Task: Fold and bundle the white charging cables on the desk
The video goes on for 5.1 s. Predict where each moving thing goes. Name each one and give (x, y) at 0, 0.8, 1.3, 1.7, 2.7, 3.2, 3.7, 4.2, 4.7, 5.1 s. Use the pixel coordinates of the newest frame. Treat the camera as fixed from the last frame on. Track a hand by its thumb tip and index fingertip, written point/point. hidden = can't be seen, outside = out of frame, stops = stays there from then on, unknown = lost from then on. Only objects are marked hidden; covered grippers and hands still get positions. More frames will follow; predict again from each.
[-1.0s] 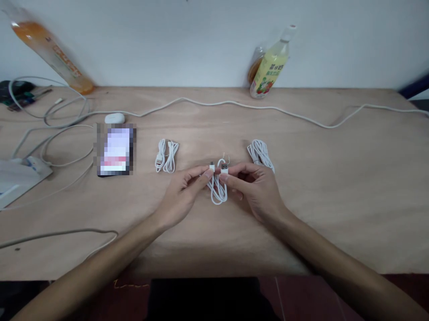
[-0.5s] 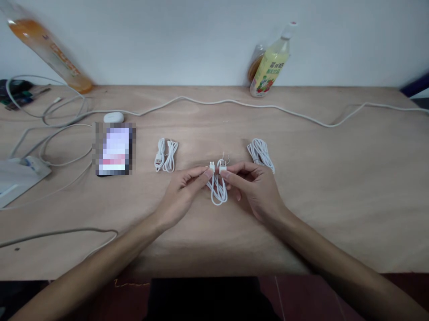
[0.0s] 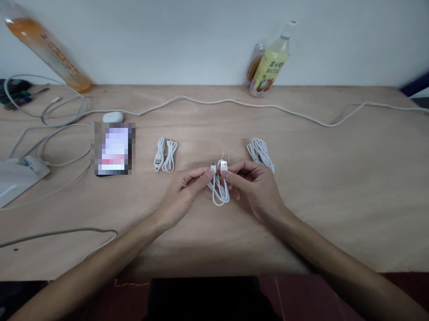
white USB charging cable: (219, 185) (220, 186) (220, 186) (219, 186) (210, 171) (213, 167) (215, 169) (214, 172) (220, 169) (221, 169)
left hand: (222, 171)/(230, 180) (221, 172)/(228, 186) (221, 171)/(227, 184) (220, 171)/(228, 184) (219, 171)/(199, 162) (209, 165)/(222, 161) (211, 171)/(223, 153) (209, 168)/(220, 156) (203, 164)/(214, 165) (200, 171)/(213, 164)
right hand: (218, 172)/(225, 178) (218, 172)/(225, 179) (219, 172)/(225, 178) (218, 173)/(225, 179) (228, 162)/(231, 169) (223, 163)/(226, 166) (220, 168)/(223, 175) (224, 165)/(220, 176) (232, 160)/(230, 171) (233, 159)/(231, 170)

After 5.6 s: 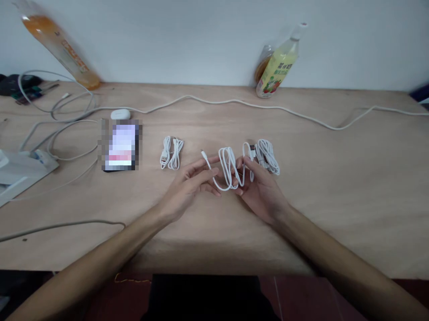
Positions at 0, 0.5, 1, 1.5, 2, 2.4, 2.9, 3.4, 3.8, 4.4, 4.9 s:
white USB charging cable: (229, 168) (229, 165) (225, 169) (226, 170) (227, 171) (228, 172) (229, 173) (239, 168) (236, 168) (233, 170) (234, 172)
left hand: (223, 170)/(229, 161) (220, 161)/(214, 166) (229, 170)/(218, 177) (215, 163)/(224, 160) (222, 170)/(224, 170) (222, 170)/(224, 168) (212, 162)/(198, 154) (229, 174)/(229, 157) (222, 165)/(228, 161) (221, 183)/(224, 161) (225, 183)/(234, 164)
right hand: (242, 156)/(238, 170) (242, 155)/(238, 168) (237, 163)/(233, 174) (236, 164)/(232, 176) (237, 164)/(231, 179) (241, 165)/(233, 182) (243, 166)/(235, 184) (247, 154)/(246, 177) (244, 155)/(240, 177) (243, 156)/(239, 173) (242, 157)/(238, 178)

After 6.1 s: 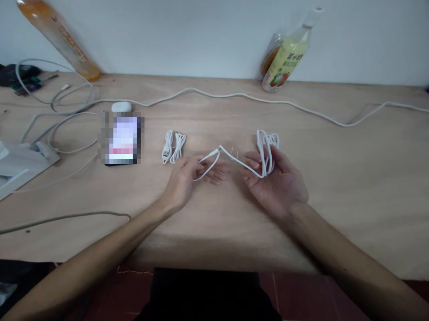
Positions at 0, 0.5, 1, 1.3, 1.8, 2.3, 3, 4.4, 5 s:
white USB charging cable: (260, 156) (252, 158) (222, 165) (223, 164) (219, 162) (224, 168) (224, 168) (224, 163) (226, 159)
left hand: (209, 165)/(226, 167) (208, 160)/(225, 153) (216, 157)/(231, 154) (216, 158)/(227, 148) (209, 154)/(221, 146) (214, 156)/(226, 151) (234, 180)/(234, 155) (215, 157)/(230, 155) (207, 163)/(224, 150)
right hand: (262, 141)/(271, 155) (256, 142)/(257, 155) (231, 164)/(223, 171) (235, 160)/(226, 168) (241, 153)/(225, 166) (236, 161)/(227, 151) (233, 162)/(226, 167) (231, 162)/(233, 159) (237, 157)/(241, 154)

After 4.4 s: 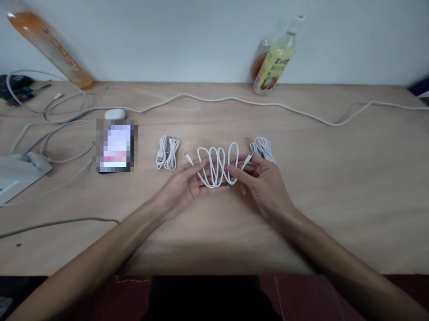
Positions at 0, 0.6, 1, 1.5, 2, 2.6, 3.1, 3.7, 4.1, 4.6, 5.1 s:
left hand: (209, 161)/(224, 159) (201, 167)/(218, 154) (199, 166)/(216, 152) (196, 164)/(212, 151) (195, 165)/(212, 150) (196, 165)/(213, 151) (197, 165)/(215, 151) (196, 165)/(214, 151) stops
right hand: (224, 166)/(226, 162) (230, 160)/(234, 157) (228, 160)/(228, 157) (230, 158)/(225, 156) (230, 159)/(225, 157) (231, 158)/(226, 158) (230, 158)/(226, 158) (231, 157)/(225, 159) (232, 156)/(224, 158) (237, 152)/(226, 159) (237, 151)/(228, 162)

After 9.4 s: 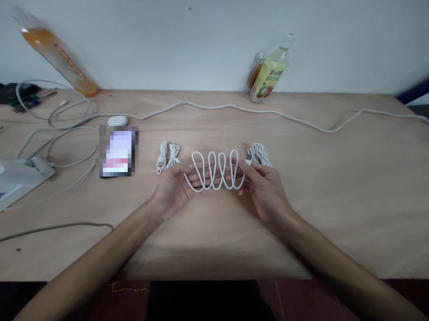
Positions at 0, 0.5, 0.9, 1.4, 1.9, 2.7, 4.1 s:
white USB charging cable: (216, 170) (214, 173) (214, 174) (211, 177) (211, 183) (212, 187) (224, 193)
left hand: (195, 171)/(212, 161) (198, 172)/(217, 160) (197, 172)/(217, 160) (200, 173)/(220, 160) (207, 179)/(230, 173) (216, 218)/(216, 203) (229, 199)/(220, 189)
right hand: (235, 159)/(227, 166) (231, 161)/(224, 172) (225, 166)/(220, 175) (218, 174)/(218, 181) (215, 181)/(219, 191) (206, 199)/(206, 173) (222, 174)/(226, 193)

